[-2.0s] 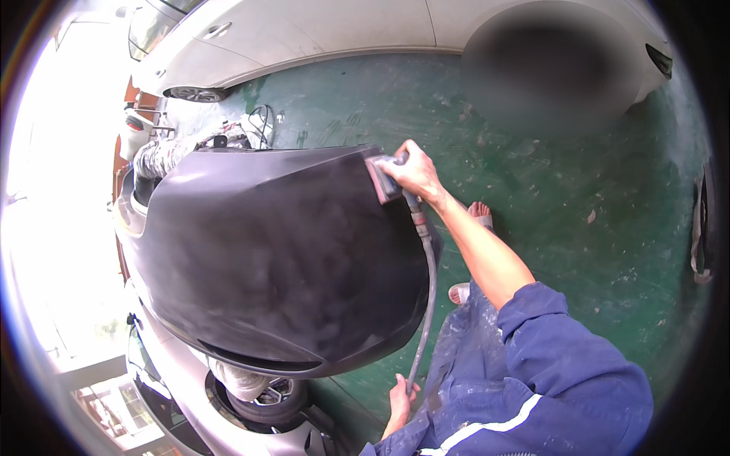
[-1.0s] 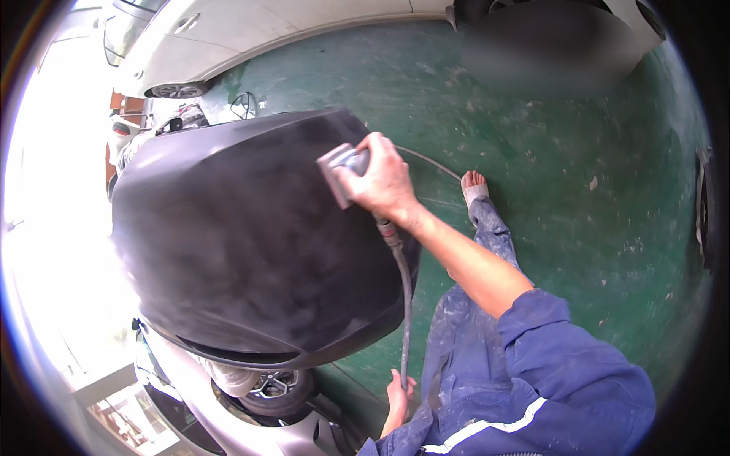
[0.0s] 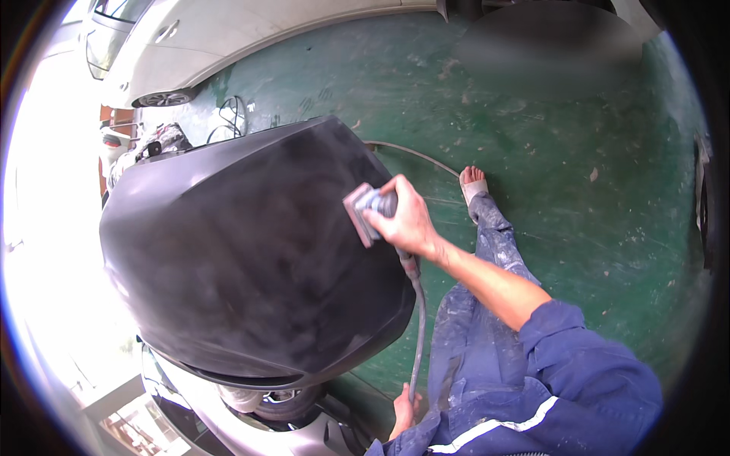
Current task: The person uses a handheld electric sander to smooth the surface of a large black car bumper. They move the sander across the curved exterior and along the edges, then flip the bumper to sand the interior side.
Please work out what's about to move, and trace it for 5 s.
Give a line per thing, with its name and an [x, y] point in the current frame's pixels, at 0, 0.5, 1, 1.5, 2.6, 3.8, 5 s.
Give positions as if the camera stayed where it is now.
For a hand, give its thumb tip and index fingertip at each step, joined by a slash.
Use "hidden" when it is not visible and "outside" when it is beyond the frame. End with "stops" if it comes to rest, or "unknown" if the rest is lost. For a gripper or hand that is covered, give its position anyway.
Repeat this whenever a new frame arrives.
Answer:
handheld sander: [370, 211] [384, 167] [390, 175] [344, 147] [353, 282] [378, 312] [399, 286]
gray air hose: [421, 331] [434, 295] [438, 302] [426, 296] [411, 355] [433, 365] [415, 371]
left hand: [403, 384]/[420, 398] [406, 365]/[423, 381] [407, 369]/[423, 385] [408, 361]/[427, 376] [402, 400]/[421, 411] [414, 399]/[429, 413] [397, 410]/[414, 422]
right hand: [367, 211]/[386, 191] [376, 155]/[398, 145] [382, 166]/[403, 155] [335, 138]/[359, 124] [351, 298]/[368, 274] [379, 332]/[387, 312] [396, 292]/[415, 276]

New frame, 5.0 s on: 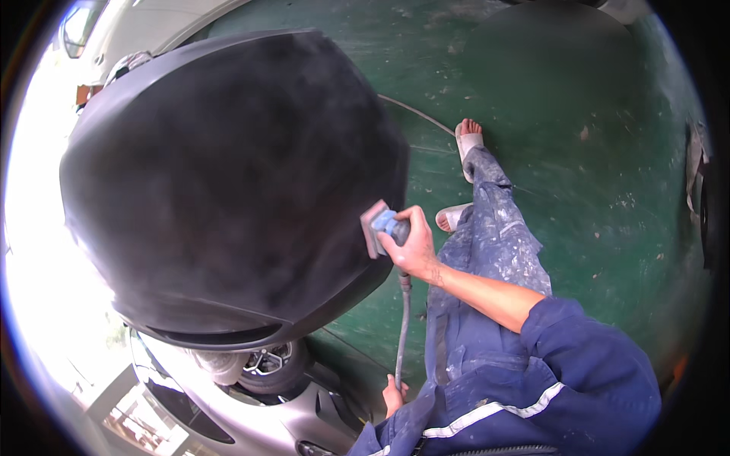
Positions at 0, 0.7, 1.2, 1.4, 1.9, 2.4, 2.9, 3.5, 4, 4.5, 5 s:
handheld sander: [383, 228] [390, 215] [385, 192] [371, 156] [360, 170] [355, 226] [180, 296] [125, 294] [121, 310] [101, 291] [92, 273]
gray air hose: [404, 331] [402, 328] [395, 317] [397, 297] [395, 305] [415, 307] [424, 267] [319, 262] [258, 380] [181, 381] [156, 355]
left hand: [387, 374]/[406, 388] [384, 382]/[402, 395] [382, 370]/[404, 384] [383, 359]/[407, 372] [388, 361]/[413, 372] [407, 358]/[431, 364] [416, 334]/[438, 332] [396, 362]/[408, 360] [319, 418]/[330, 414] [224, 407]/[232, 405] [181, 368]/[188, 365]
right hand: [381, 235]/[401, 217] [388, 209]/[409, 200] [382, 186]/[407, 173] [369, 153]/[395, 140] [356, 171]/[386, 153] [350, 242]/[370, 209] [195, 302]/[161, 283] [119, 299]/[101, 281] [125, 314]/[106, 302] [102, 296]/[90, 284] [94, 277]/[84, 267]

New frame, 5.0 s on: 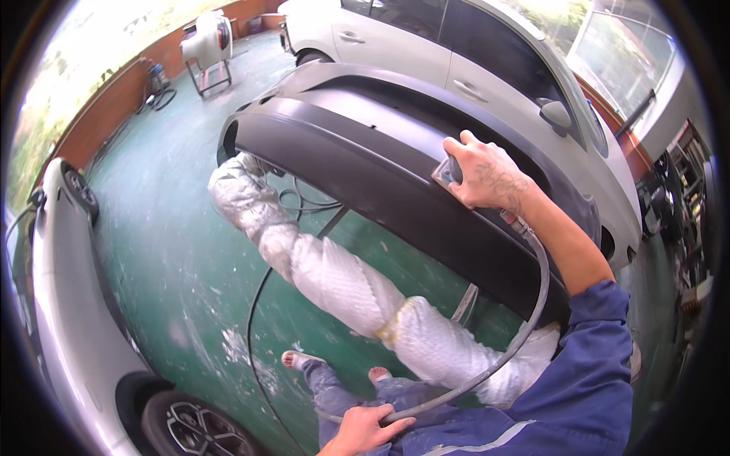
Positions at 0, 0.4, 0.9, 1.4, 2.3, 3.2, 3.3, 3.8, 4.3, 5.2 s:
handheld sander: [449, 174] [373, 131] [284, 103] [255, 104] [272, 102] [270, 97] [260, 107] [244, 139] [262, 133] [273, 122]
gray air hose: [513, 348] [414, 315] [330, 254] [241, 209] [190, 174] [191, 144] [185, 144] [175, 154] [190, 151] [199, 150]
left hand: [412, 423]/[387, 428] [297, 376]/[284, 380] [222, 286]/[214, 291] [179, 224]/[176, 232] [153, 176]/[150, 183] [172, 136]/[169, 138] [172, 133]/[169, 136] [173, 142]/[170, 144] [178, 146]/[174, 151] [182, 145]/[179, 150]
right hand: [455, 182]/[453, 154] [373, 133]/[377, 107] [287, 108]/[289, 92] [257, 108]/[259, 96] [270, 98]/[284, 88] [269, 99]/[278, 89] [259, 109]/[267, 98] [239, 143]/[246, 137] [254, 142]/[262, 133] [267, 129]/[273, 120]

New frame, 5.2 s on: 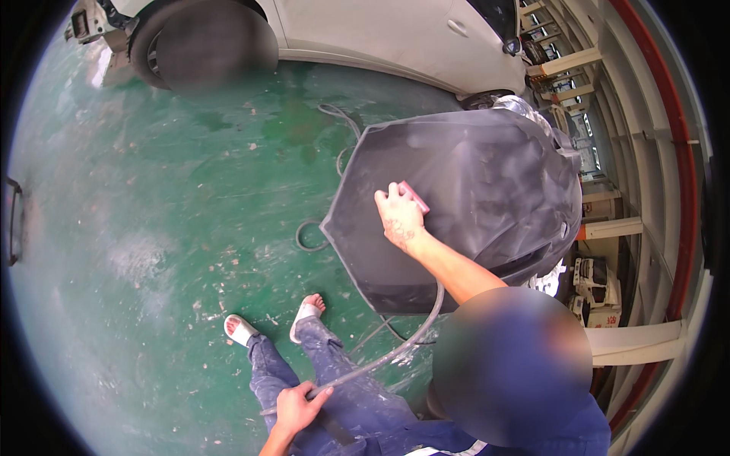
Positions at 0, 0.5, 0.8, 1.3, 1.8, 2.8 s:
handheld sander: [409, 201] [480, 162] [416, 209] [466, 234] [473, 231] [463, 226]
gray air hose: [404, 345] [397, 322] [373, 360] [370, 387] [389, 378] [390, 370]
left hand: [330, 391]/[315, 399] [279, 401]/[273, 407] [248, 423]/[253, 434] [255, 420]/[259, 426] [261, 410]/[263, 416] [252, 406]/[255, 410]
right hand: [396, 216]/[390, 195] [471, 163]/[487, 145] [403, 231]/[402, 209] [462, 247]/[468, 225] [455, 247]/[456, 226] [444, 244]/[448, 221]

